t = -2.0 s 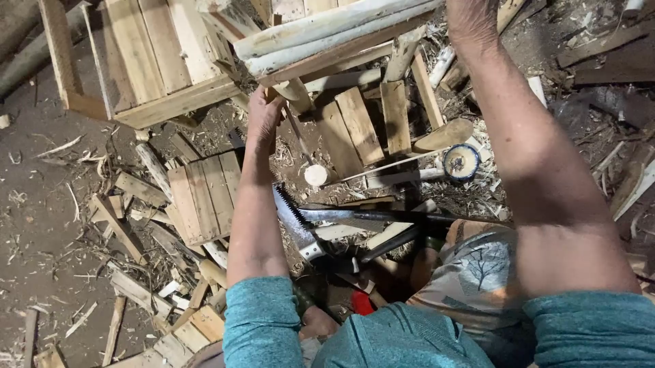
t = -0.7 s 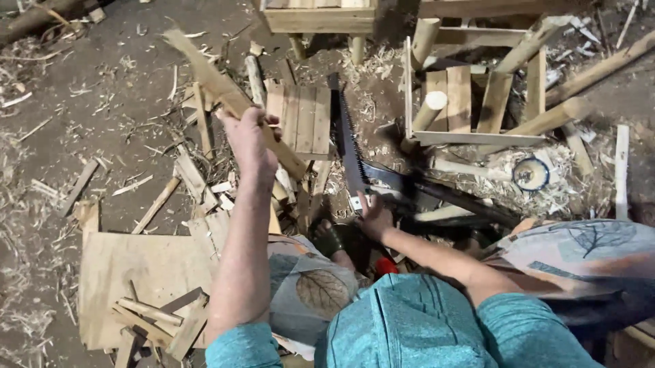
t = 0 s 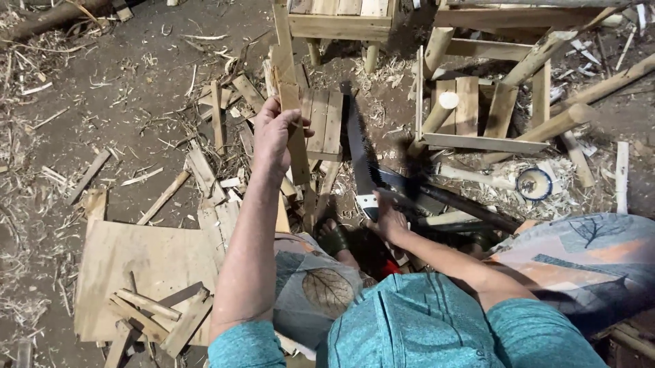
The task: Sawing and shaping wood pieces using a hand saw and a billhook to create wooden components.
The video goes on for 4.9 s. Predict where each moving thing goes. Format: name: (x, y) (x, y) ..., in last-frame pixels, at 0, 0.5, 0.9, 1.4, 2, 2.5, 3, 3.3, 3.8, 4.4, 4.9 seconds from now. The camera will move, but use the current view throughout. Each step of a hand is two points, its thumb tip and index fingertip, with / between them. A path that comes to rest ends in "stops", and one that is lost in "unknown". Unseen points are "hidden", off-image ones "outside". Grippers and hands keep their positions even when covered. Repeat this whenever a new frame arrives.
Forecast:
hand saw: (358, 158) (387, 154) (383, 151) (382, 143) (386, 140) (387, 137) (385, 139) (381, 143) (382, 139) (375, 136) (341, 136)
thin flat wooden slat: (291, 100) (293, 89) (323, 124) (315, 132) (315, 132) (315, 132) (315, 132) (315, 132) (320, 114) (308, 106) (311, 103)
white peeled stick: hidden (377, 226) (377, 226) (377, 226) (380, 228) (372, 219) (366, 193) (329, 137) (292, 160) (273, 138) (273, 147)
left hand: (296, 111)/(292, 100) (291, 114)/(284, 98) (311, 132)/(313, 128) (351, 167)/(345, 168) (378, 200)/(357, 194) (364, 200)/(357, 197) (361, 168)/(354, 167) (350, 108)/(340, 97) (317, 139)/(308, 136) (302, 127)/(296, 110) (300, 127)/(292, 116)
right hand: (365, 222)/(374, 189) (399, 207)/(406, 193) (396, 206)/(401, 202) (392, 197)/(396, 200) (397, 195)/(399, 200) (400, 192)/(402, 199) (396, 194)/(399, 201) (398, 196)/(400, 200) (393, 192)/(396, 199) (391, 187)/(395, 194) (369, 177)/(380, 182)

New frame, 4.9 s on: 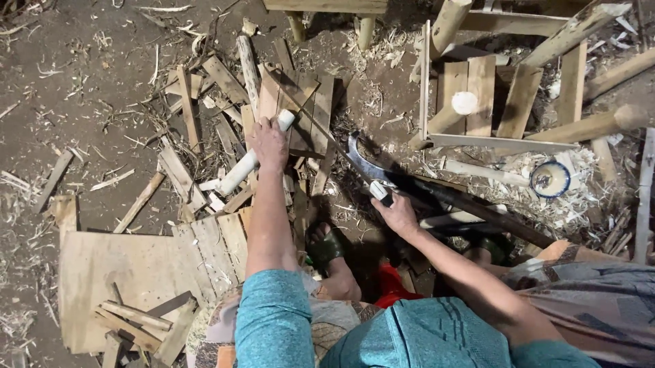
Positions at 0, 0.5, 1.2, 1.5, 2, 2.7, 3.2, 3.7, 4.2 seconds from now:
hand saw: (334, 143) (328, 142) (303, 125) (291, 122) (276, 118) (273, 105) (299, 142) (264, 106) (300, 143)
thin flat wooden slat: (295, 104) (294, 107) (292, 106) (288, 106) (272, 101) stops
white peeled stick: (255, 154) (255, 155) (248, 158) (244, 158) (227, 151) (231, 150) (227, 151) stops
left hand: (284, 133)/(274, 121) (284, 130)/(278, 121) (275, 133)/(273, 124) (273, 133)/(270, 121) (259, 133)/(252, 117) (258, 128)/(258, 118) stops
right hand: (369, 198)/(381, 199) (369, 199)/(377, 199) (345, 175)/(351, 170) (331, 168)/(335, 161) (314, 160)/(319, 159) (305, 151)/(313, 149) (337, 189)/(348, 188) (301, 153)/(309, 148) (334, 187)/(342, 182)

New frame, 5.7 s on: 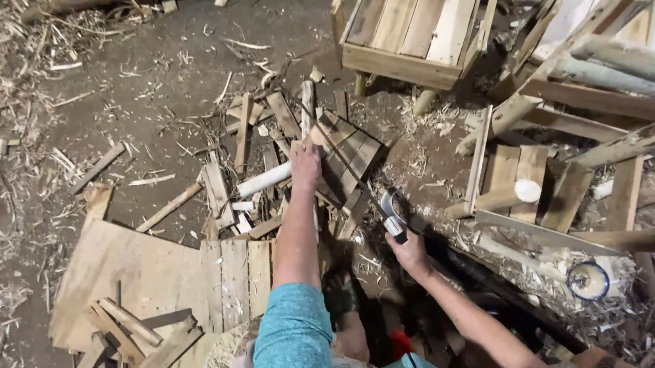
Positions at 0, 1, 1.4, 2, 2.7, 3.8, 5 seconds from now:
hand saw: (358, 179) (350, 178) (330, 134) (370, 135) (401, 177) (421, 176) (417, 184)
thin flat wooden slat: (320, 133) (317, 131) (314, 136) (353, 149) (368, 143) (390, 143) (402, 145)
white peeled stick: (277, 174) (278, 171) (280, 173) (319, 181) (331, 185) (337, 171) (344, 170)
small slatted wooden stool: (340, 155) (340, 155) (340, 155) (381, 174) (392, 168) stops
left hand: (315, 159)/(313, 150) (314, 158)/(315, 149) (317, 162)/(312, 147) (354, 178)/(349, 167) (358, 172)/(357, 159) (371, 157)/(371, 145) (374, 166)/(375, 149)
right hand: (384, 232)/(392, 233) (377, 233)/(385, 231) (350, 193)/(357, 203) (388, 209)/(392, 223) (421, 230)/(430, 230) (434, 230)/(443, 234) (433, 243)/(444, 246)

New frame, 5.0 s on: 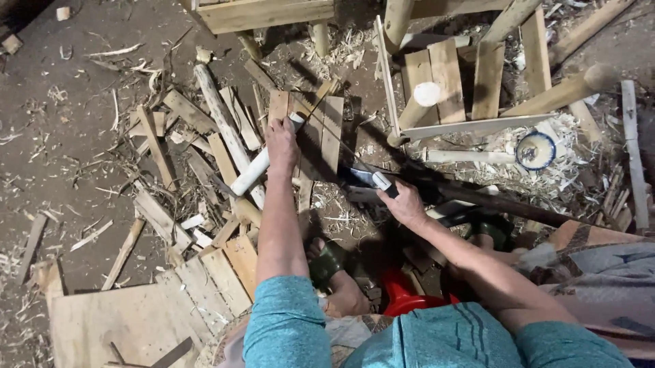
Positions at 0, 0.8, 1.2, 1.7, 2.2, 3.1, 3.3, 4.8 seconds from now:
hand saw: (336, 141) (333, 146) (329, 144) (313, 128) (311, 127) (309, 128) (319, 135) (307, 124)
left hand: (295, 137)/(286, 121) (288, 125)/(287, 117) (287, 125)/(285, 116) (287, 126)/(285, 115) stops
right hand: (374, 191)/(386, 189) (373, 193)/(384, 190) (365, 183)/(374, 176) (354, 175)/(363, 171) (353, 175)/(361, 171) (351, 173)/(355, 165) (356, 181)/(363, 172) (351, 171)/(358, 157)

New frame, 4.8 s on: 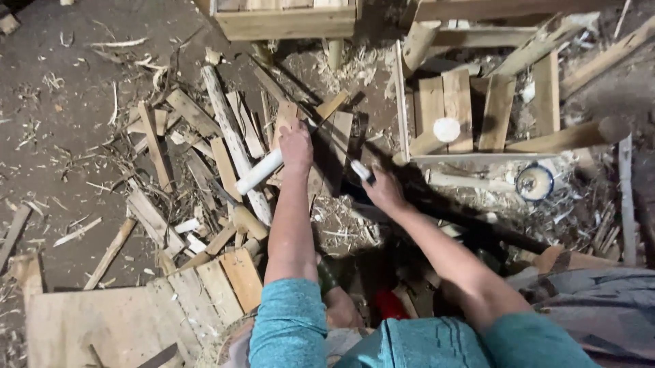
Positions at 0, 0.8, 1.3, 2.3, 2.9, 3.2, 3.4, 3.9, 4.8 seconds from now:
hand saw: (320, 131) (308, 117) (332, 151) (315, 127) (326, 139) (328, 145) (311, 120) (329, 146) (313, 125)
right hand: (360, 180)/(367, 167) (352, 172)/(359, 166) (369, 199)/(375, 190) (356, 179)/(362, 166) (365, 189)/(371, 177) (365, 192)/(372, 180) (356, 180)/(363, 167) (367, 194)/(375, 179) (355, 180)/(363, 166)

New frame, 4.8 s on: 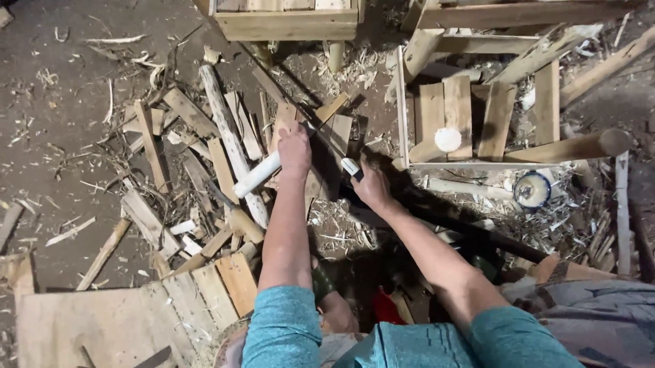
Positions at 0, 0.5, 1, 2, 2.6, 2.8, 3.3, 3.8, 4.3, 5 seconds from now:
hand saw: (311, 125) (326, 140) (319, 136) (327, 149) (317, 128) (318, 133) (313, 127) (325, 147) (331, 129) (356, 160)
white peeled stick: (273, 160) (272, 163) (272, 165) (272, 167) (273, 163) (274, 167) (271, 164) (269, 166) (277, 161) (285, 174)
left hand: (299, 139)/(301, 134) (299, 139)/(301, 134) (300, 140)/(300, 134) (300, 142)/(301, 136) (299, 141)/(301, 136) (300, 143)/(301, 136) (300, 142)/(300, 136) (299, 144)/(301, 138) (306, 144)/(302, 137) (315, 157)/(307, 142)
right hand: (353, 180)/(361, 166) (364, 189)/(370, 177) (358, 188)/(365, 175) (364, 196)/(371, 184) (359, 185)/(367, 170) (356, 185)/(364, 171) (355, 185)/(362, 173) (366, 197)/(374, 183) (363, 179)/(372, 175) (397, 211)/(403, 206)

